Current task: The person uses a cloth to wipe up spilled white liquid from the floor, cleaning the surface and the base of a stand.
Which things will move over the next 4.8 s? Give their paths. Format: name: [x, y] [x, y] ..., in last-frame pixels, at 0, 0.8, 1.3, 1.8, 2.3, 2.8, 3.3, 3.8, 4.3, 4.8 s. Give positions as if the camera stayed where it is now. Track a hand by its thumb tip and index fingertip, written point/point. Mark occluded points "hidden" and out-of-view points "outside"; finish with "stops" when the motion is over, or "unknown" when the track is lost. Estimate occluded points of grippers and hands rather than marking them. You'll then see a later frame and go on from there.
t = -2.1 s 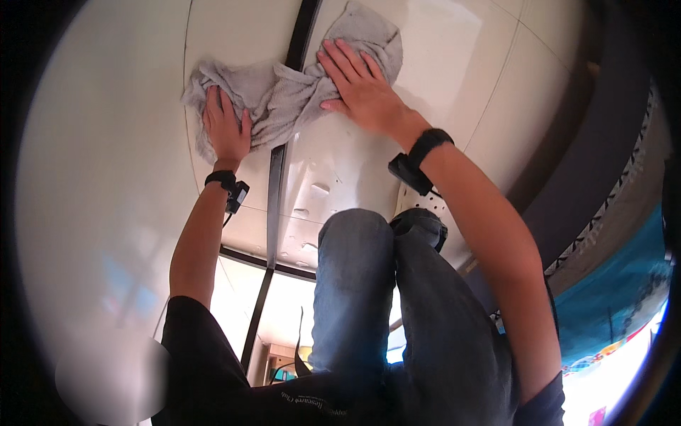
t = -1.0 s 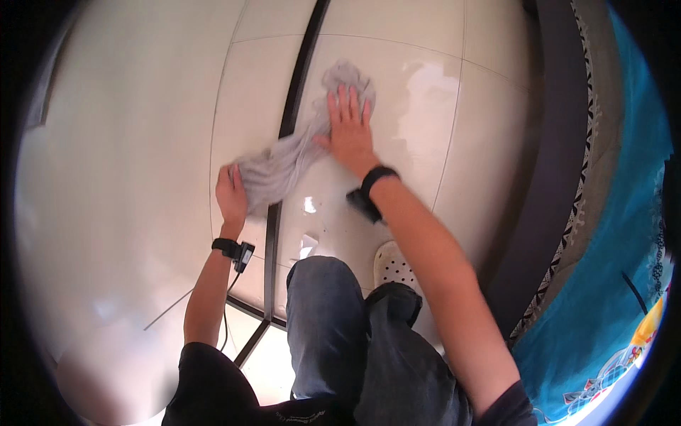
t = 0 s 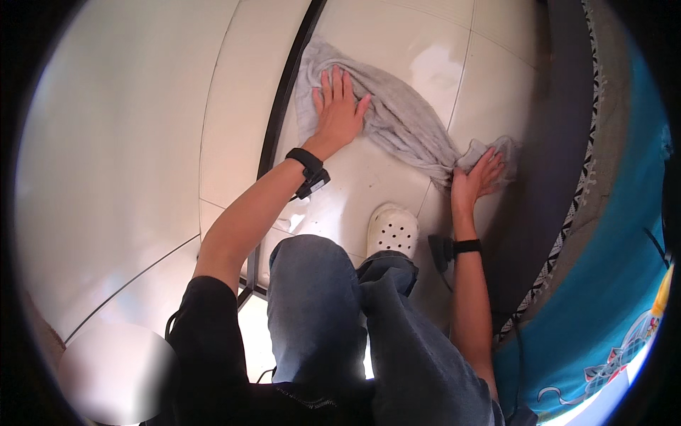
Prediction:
light gray cloth: [406, 122] [352, 140] [373, 143] [342, 188] [344, 199] [339, 204] [347, 194] [297, 144] [315, 130] [293, 182]
left hand: [369, 102]/[347, 74] [356, 198]/[366, 167] [351, 126]/[329, 98] [315, 230]/[283, 215] unknown
right hand: [464, 167]/[493, 144] [391, 150]/[364, 118] [414, 155]/[388, 125] [406, 165]/[387, 128] [403, 173]/[389, 134] [383, 174]/[375, 140] [385, 176]/[377, 142] [380, 161]/[373, 133] [373, 152]/[363, 124] [357, 172]/[344, 147]

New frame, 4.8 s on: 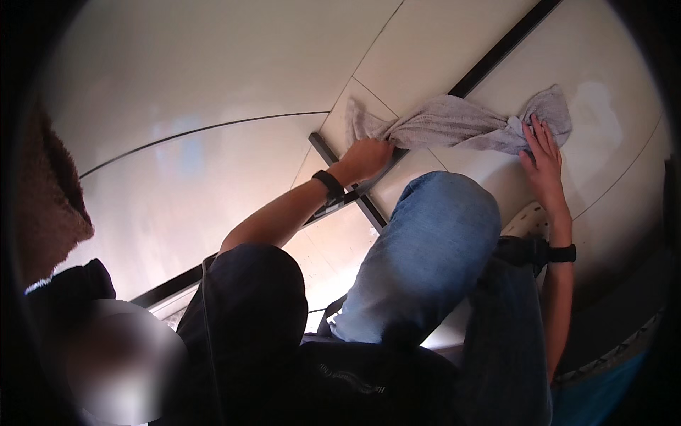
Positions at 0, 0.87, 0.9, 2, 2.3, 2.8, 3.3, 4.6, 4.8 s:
light gray cloth: [460, 122] [456, 107] [454, 114] [450, 126] [450, 115] [431, 132] [435, 138] [444, 137] [445, 136]
left hand: [388, 150]/[381, 148] [392, 113]/[380, 85] [387, 124]/[374, 97] [394, 113]/[389, 84] [417, 57]/[415, 31] [370, 146]/[347, 120] [364, 161]/[357, 163] [378, 144]/[362, 161] [383, 118]/[386, 130]
right hand: [526, 152]/[526, 122] [529, 152]/[525, 128] [526, 152]/[522, 128] [515, 157]/[510, 133] [518, 157]/[512, 136] [496, 155]/[487, 139] stops

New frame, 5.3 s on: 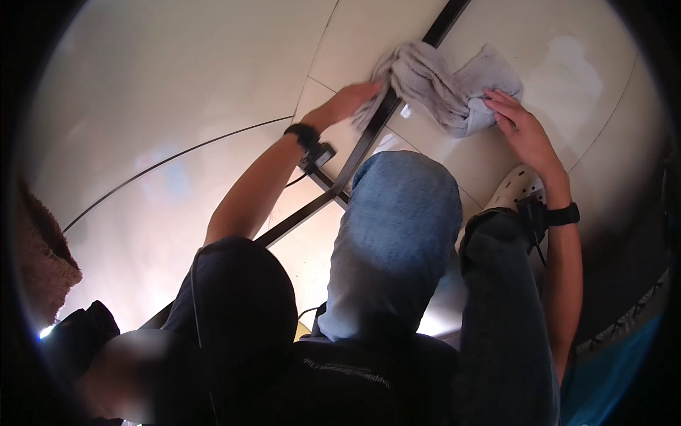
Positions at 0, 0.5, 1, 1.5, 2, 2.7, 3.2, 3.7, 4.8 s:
light gray cloth: [438, 94] [477, 92] [506, 98] [486, 80] [588, 69] [575, 130] [568, 164] [525, 170] [476, 242]
left hand: [380, 85]/[383, 93] [430, 105]/[424, 97] [441, 143]/[454, 120] [447, 120]/[458, 100] [532, 92]/[550, 76] [528, 118]/[547, 112] [534, 113]/[553, 101] [465, 162]/[484, 145] [427, 252]/[450, 255]
right hand: [499, 119]/[487, 103] [525, 110]/[528, 105] [547, 88]/[584, 93] [505, 51]/[507, 18] unknown

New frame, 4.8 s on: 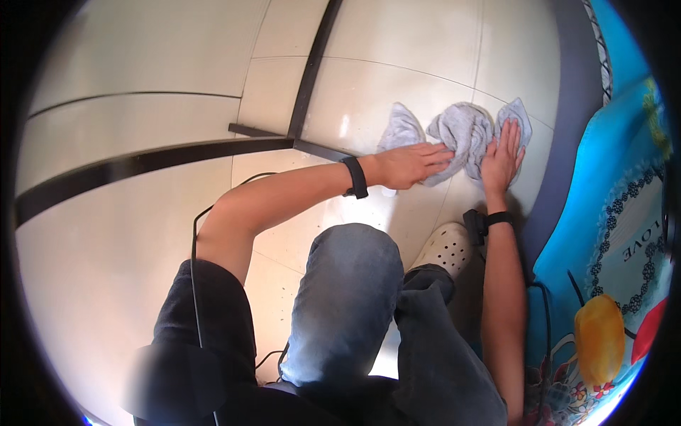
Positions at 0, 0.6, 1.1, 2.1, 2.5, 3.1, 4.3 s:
light gray cloth: [461, 136] [425, 180] [397, 188] [400, 177] [370, 181] [406, 199] [350, 230]
left hand: [420, 179]/[445, 167] [376, 242]/[394, 229] [323, 244]/[332, 231] [327, 226]/[334, 210] [314, 199]/[319, 181] [345, 263]/[349, 249] [319, 230]/[317, 217]
right hand: [494, 140]/[509, 120] [426, 88]/[415, 59] [400, 111]/[382, 98] [390, 113]/[370, 101] [350, 125]/[324, 114] [421, 160]/[406, 143] [350, 206]/[339, 180]

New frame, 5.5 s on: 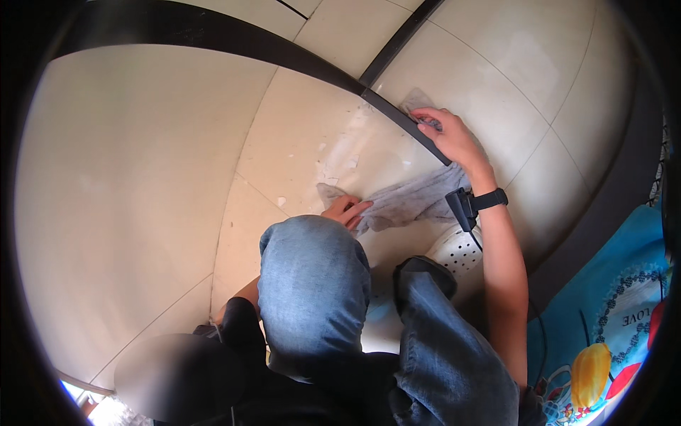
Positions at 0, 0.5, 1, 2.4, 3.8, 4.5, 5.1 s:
light gray cloth: [415, 197] [433, 194] [424, 200] [416, 199] [395, 169] [366, 191] [334, 176]
left hand: [360, 218]/[371, 203] [366, 218]/[377, 203] [361, 217]/[375, 201] [361, 231]/[362, 211] [338, 232]/[334, 214] [311, 206]/[309, 191] [310, 232]/[306, 216]
right hand: [426, 125]/[420, 115] [494, 153]/[493, 128] [480, 164]/[458, 148] [497, 188]/[493, 171] [346, 185]/[335, 169] [374, 168]/[373, 140] [321, 150]/[302, 140]

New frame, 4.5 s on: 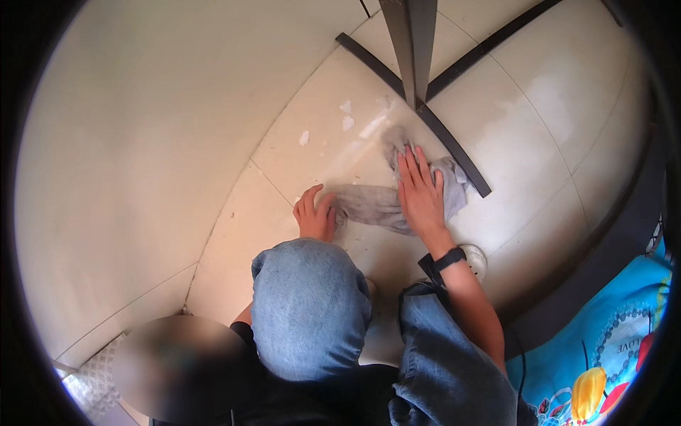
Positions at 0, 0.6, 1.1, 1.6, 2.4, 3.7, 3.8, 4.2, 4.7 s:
light gray cloth: [392, 204] [356, 183] [371, 193] [383, 140] [361, 176] [430, 54] [426, 62] [396, 84] [417, 39]
left hand: [329, 210]/[330, 194] [319, 237]/[318, 219] [283, 195]/[278, 181] [351, 86]/[347, 66] [283, 153]/[275, 142] [448, 23]/[470, 12] [439, 36]/[464, 29] [383, 57]/[387, 54] outside
right hand: [403, 182]/[408, 153] [350, 154]/[331, 139] [397, 180]/[401, 163] [400, 169]/[410, 151] [387, 195]/[391, 165] [387, 177]/[384, 143] [382, 165]/[378, 130] [378, 167]/[378, 143] [395, 165]/[390, 145]

